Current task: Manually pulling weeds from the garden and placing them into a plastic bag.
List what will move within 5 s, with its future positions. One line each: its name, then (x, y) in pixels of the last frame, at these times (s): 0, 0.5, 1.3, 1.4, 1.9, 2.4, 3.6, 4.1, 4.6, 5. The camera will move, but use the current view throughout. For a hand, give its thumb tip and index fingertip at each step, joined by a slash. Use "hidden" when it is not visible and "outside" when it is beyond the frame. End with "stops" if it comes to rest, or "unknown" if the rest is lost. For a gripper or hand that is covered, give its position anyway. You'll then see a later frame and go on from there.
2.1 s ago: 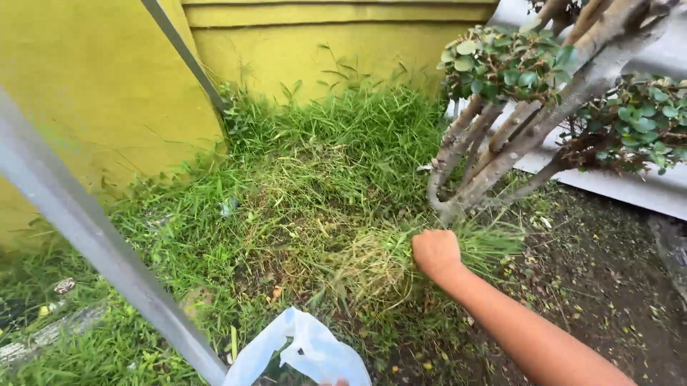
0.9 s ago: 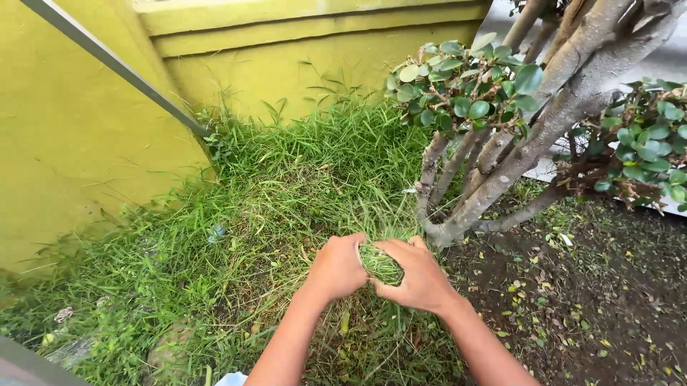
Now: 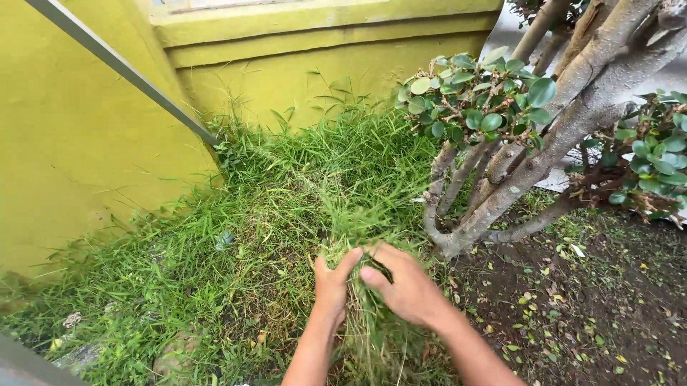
bunch of long green grass weeds: (365, 273) (366, 330) (364, 277) (366, 277) (362, 313) (358, 282) outside outside outside outside
left hand: (362, 252)/(356, 239) (386, 294)/(384, 262) (371, 270)/(360, 258) (374, 273)/(363, 262) (343, 325)/(355, 263) (357, 296)/(358, 279) outside outside outside outside
right hand: (368, 266)/(362, 248) (348, 326)/(339, 250) (365, 314)/(381, 289) (366, 312)/(385, 286) (382, 320)/(372, 301) (348, 304)/(351, 275) outside outside outside outside

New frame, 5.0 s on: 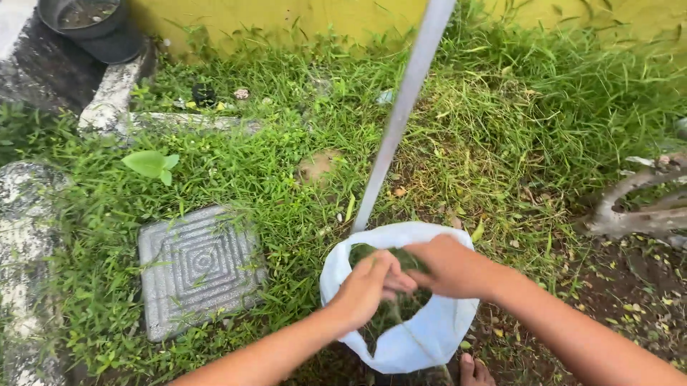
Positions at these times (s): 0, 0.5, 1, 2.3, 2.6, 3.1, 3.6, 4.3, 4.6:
bunch of long green grass weeds: (386, 309) (386, 309) (423, 283) (414, 272) (416, 273) (413, 268) (409, 261) (392, 231) (378, 254)
white plastic bag: (399, 300) (402, 296) (399, 289) (409, 285) (414, 285) (422, 286) (399, 287) stops
left hand: (389, 259)/(399, 280) (404, 287)/(417, 250) (411, 289)/(417, 277) (398, 268)/(395, 272) (401, 267)/(397, 270) (424, 297)/(406, 245) (426, 284)/(419, 258) (419, 268)/(415, 244) (409, 282)/(409, 252)
right hand: (412, 283)/(398, 247) (460, 290)/(450, 253) (474, 346)/(487, 335) (478, 306)/(471, 290) (486, 302)/(455, 263) (484, 288)/(462, 233) (448, 316)/(452, 297) (414, 317)/(404, 306) (421, 273)/(399, 262)

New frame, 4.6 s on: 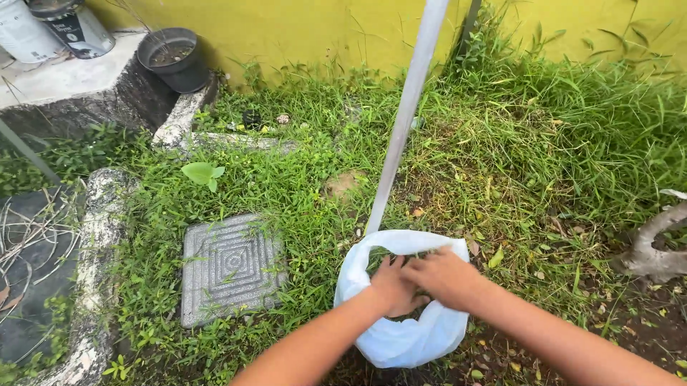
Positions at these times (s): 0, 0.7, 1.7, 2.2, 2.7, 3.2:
bunch of long green grass weeds: (392, 268) (377, 288) (377, 288) (377, 288) hidden hidden
white plastic bag: (403, 299) (415, 275) stops
left hand: (421, 300)/(424, 271) (334, 343)/(338, 320) (172, 287)/(169, 285) (160, 287)/(156, 291) (224, 230)/(223, 232) (242, 188)/(241, 190)
right hand: (430, 288)/(409, 276) (415, 289)/(390, 274) (320, 328)/(307, 305) (286, 318)/(278, 290) (281, 305)/(283, 269) (281, 305)/(284, 270)

